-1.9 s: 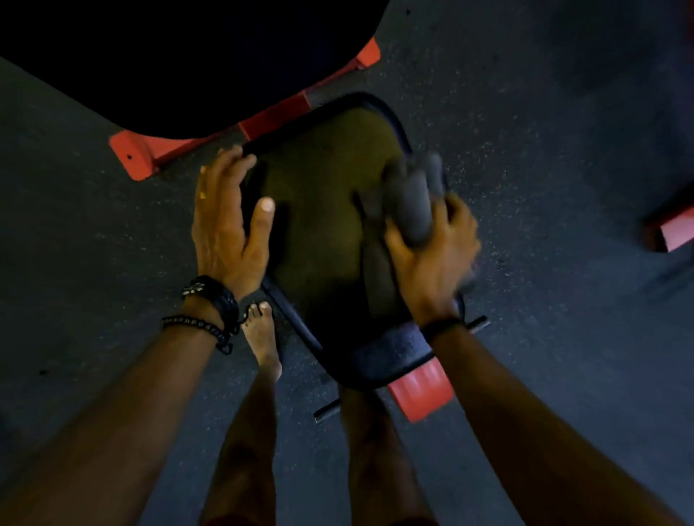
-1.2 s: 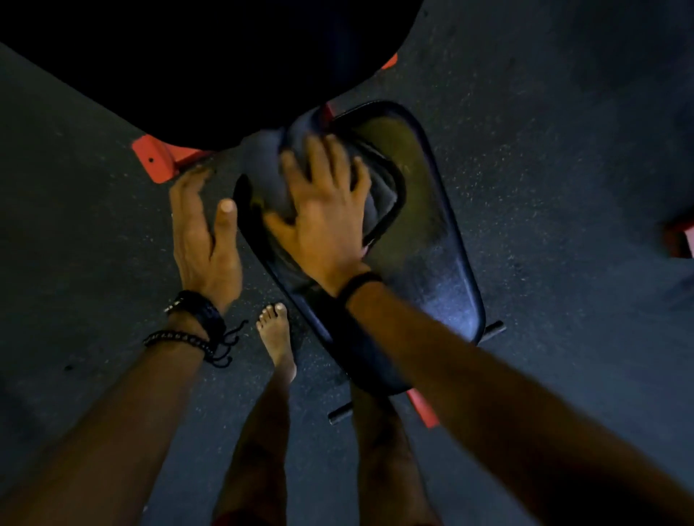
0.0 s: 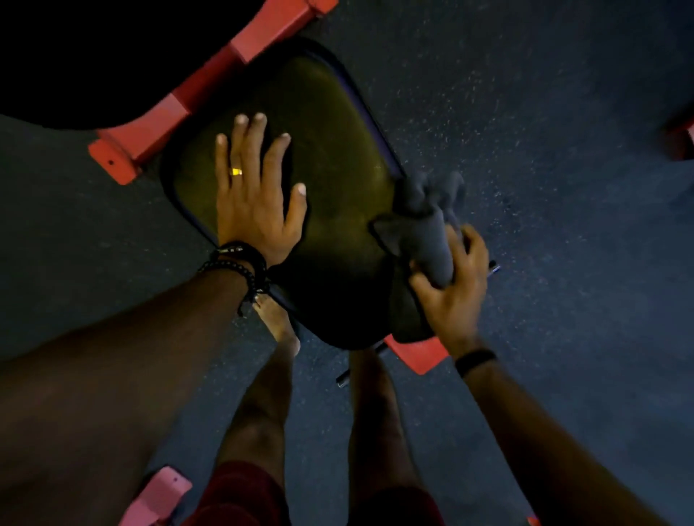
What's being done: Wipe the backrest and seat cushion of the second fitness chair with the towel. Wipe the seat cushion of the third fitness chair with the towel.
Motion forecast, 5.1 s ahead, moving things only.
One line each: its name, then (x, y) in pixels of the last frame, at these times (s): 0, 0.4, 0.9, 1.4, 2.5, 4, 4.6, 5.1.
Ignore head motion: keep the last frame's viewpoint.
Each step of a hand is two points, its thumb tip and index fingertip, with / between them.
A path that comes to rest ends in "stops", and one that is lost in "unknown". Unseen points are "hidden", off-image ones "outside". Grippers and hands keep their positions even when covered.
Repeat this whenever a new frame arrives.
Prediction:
gray towel with pink lining: (421, 244) (438, 258) (242, 395) outside outside outside outside outside
left hand: (298, 179)/(280, 136) (300, 182)/(282, 139) (131, 375)/(130, 320) unknown
right hand: (411, 266)/(433, 228) (424, 255)/(462, 262) (213, 389)/(270, 336) unknown

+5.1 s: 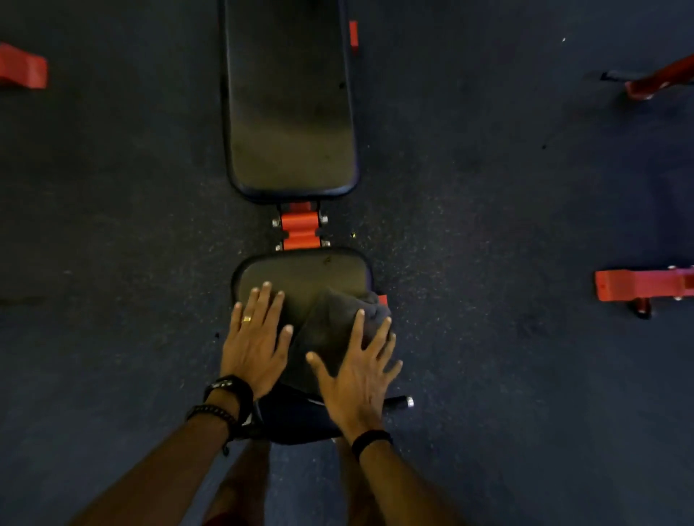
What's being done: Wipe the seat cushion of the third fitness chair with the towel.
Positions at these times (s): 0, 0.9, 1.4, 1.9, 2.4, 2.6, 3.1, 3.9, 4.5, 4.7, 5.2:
gray towel with pink lining: (334, 338) (344, 284) (347, 314) (352, 358) (350, 382) (348, 280) (330, 264) (274, 266) (282, 274) (312, 368) (254, 313)
left hand: (289, 323)/(279, 293) (293, 308)/(281, 278) (294, 308)/(281, 278) (294, 308)/(280, 278) (294, 307)/(279, 278) (294, 308)/(280, 278) (295, 309)/(280, 280) (226, 286)/(221, 258) (239, 313)/(234, 289) (233, 333)/(232, 314) (198, 330)/(191, 313)
right hand: (311, 349)/(368, 311) (330, 282)/(362, 249) (333, 314)/(360, 278) (342, 361)/(370, 323) (344, 387)/(372, 348) (336, 270)/(364, 242) (302, 255)/(326, 232) (240, 259)/(259, 239) (250, 278)/(270, 251) (297, 397)/(300, 359) (219, 343)/(225, 304)

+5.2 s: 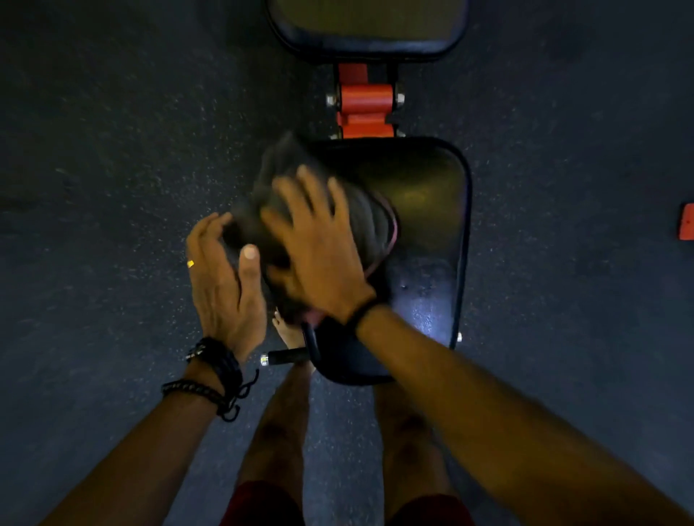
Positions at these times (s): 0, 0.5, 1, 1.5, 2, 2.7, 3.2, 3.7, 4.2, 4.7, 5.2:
gray towel with pink lining: (312, 226) (346, 300) (449, 244) (443, 329) (452, 202) (450, 141) outside outside outside outside outside
left hand: (245, 243)/(230, 220) (310, 211)/(293, 182) (344, 216)/(324, 186) (360, 198)/(341, 161) (359, 197)/(340, 160) (360, 201)/(342, 167) outside outside outside outside outside
right hand: (268, 263)/(273, 212) (272, 323)/(264, 271) (439, 250)/(459, 204) (445, 320)/(471, 301) (445, 208)/(478, 185) (448, 125)/(469, 122) outside outside outside outside outside

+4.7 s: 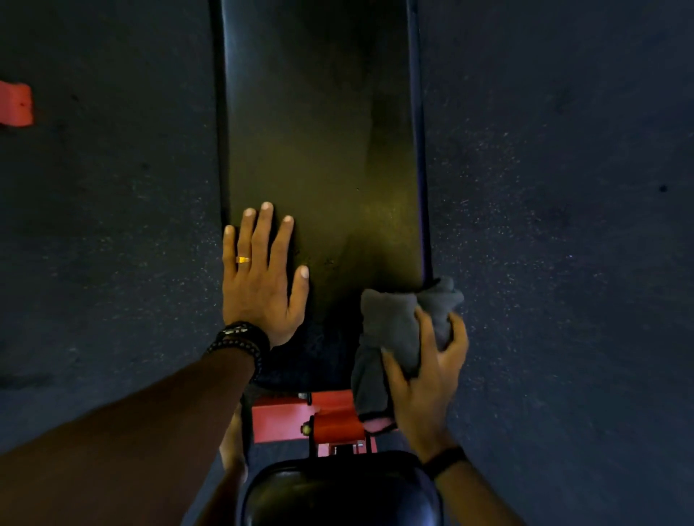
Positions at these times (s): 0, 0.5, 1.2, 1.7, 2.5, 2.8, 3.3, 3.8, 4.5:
gray towel with pink lining: (397, 345) (393, 212) (391, 175) (393, 180) (289, 331) (239, 214) (274, 268) (326, 327) (369, 273)
left hand: (301, 261)/(281, 217) (300, 265)/(283, 217) (298, 264)/(280, 218) (300, 264)/(284, 221) (152, 281)/(143, 233) (112, 281)/(100, 232) (128, 259)/(122, 210) (215, 191)/(207, 150) (244, 191)/(235, 157)
right hand: (384, 340)/(417, 304) (385, 210)/(420, 183) (377, 151)/(420, 133) (382, 162)/(419, 134) (241, 387)/(211, 342) (180, 233)/(194, 205) (247, 289)/(243, 236) (308, 358)/(289, 313) (340, 278)/(351, 226)

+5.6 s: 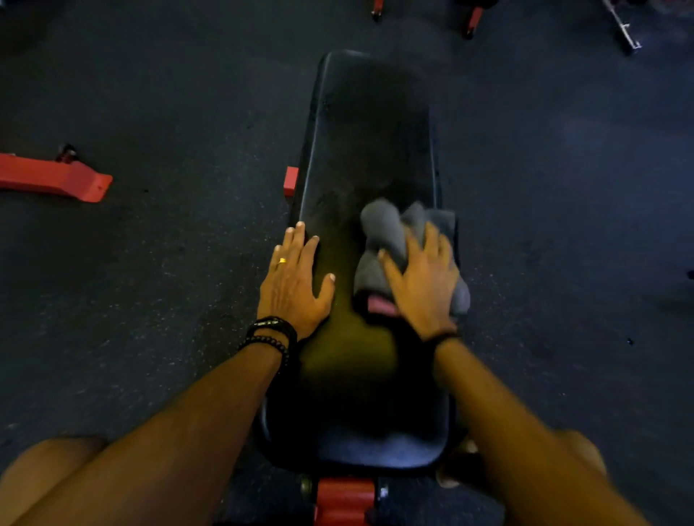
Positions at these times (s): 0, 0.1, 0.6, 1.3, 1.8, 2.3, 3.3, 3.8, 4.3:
gray towel with pink lining: (407, 258) (401, 319) (414, 206) (410, 167) (408, 176) (403, 241) (417, 123) (394, 171) (320, 232)
left hand: (331, 275)/(315, 237) (333, 275)/(317, 236) (335, 274)/(317, 235) (368, 234)/(349, 203) (360, 231)/(349, 204) (347, 221)/(343, 205) (340, 224)/(344, 208) (338, 228)/(341, 210) (238, 178)/(235, 167)
right hand: (382, 253)/(406, 227) (369, 314)/(396, 278) (406, 198)/(434, 186) (406, 153)/(427, 146) (403, 161)/(425, 150) (371, 246)/(395, 206) (419, 112)/(433, 109) (365, 158)/(381, 138) (282, 252)/(277, 228)

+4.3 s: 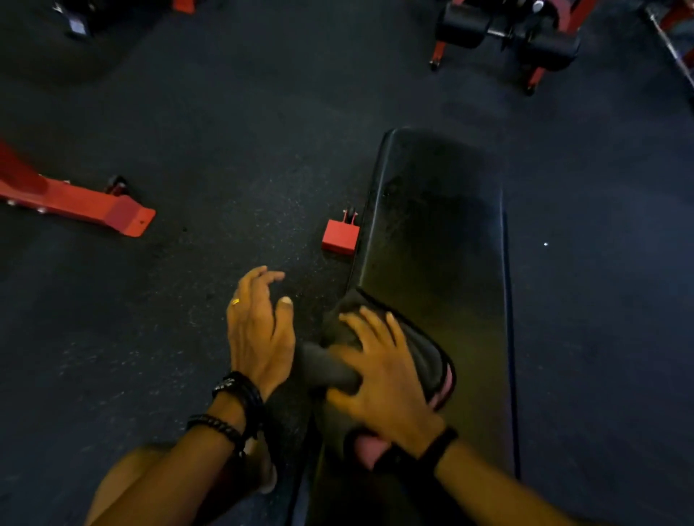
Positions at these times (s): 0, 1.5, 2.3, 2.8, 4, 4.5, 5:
gray towel with pink lining: (371, 369) (492, 196) (490, 238) (467, 201) (408, 126) (504, 167) outside
left hand: (285, 299)/(283, 278) (422, 233)/(414, 205) (426, 235)/(415, 208) (424, 239)/(413, 210) (426, 237)/(415, 209) (426, 235)/(414, 210) outside
right hand: (324, 394)/(320, 353) (494, 183)/(507, 184) (480, 231)/(527, 209) (439, 213)/(439, 181) (402, 114)/(416, 126) (500, 169)/(514, 173) outside

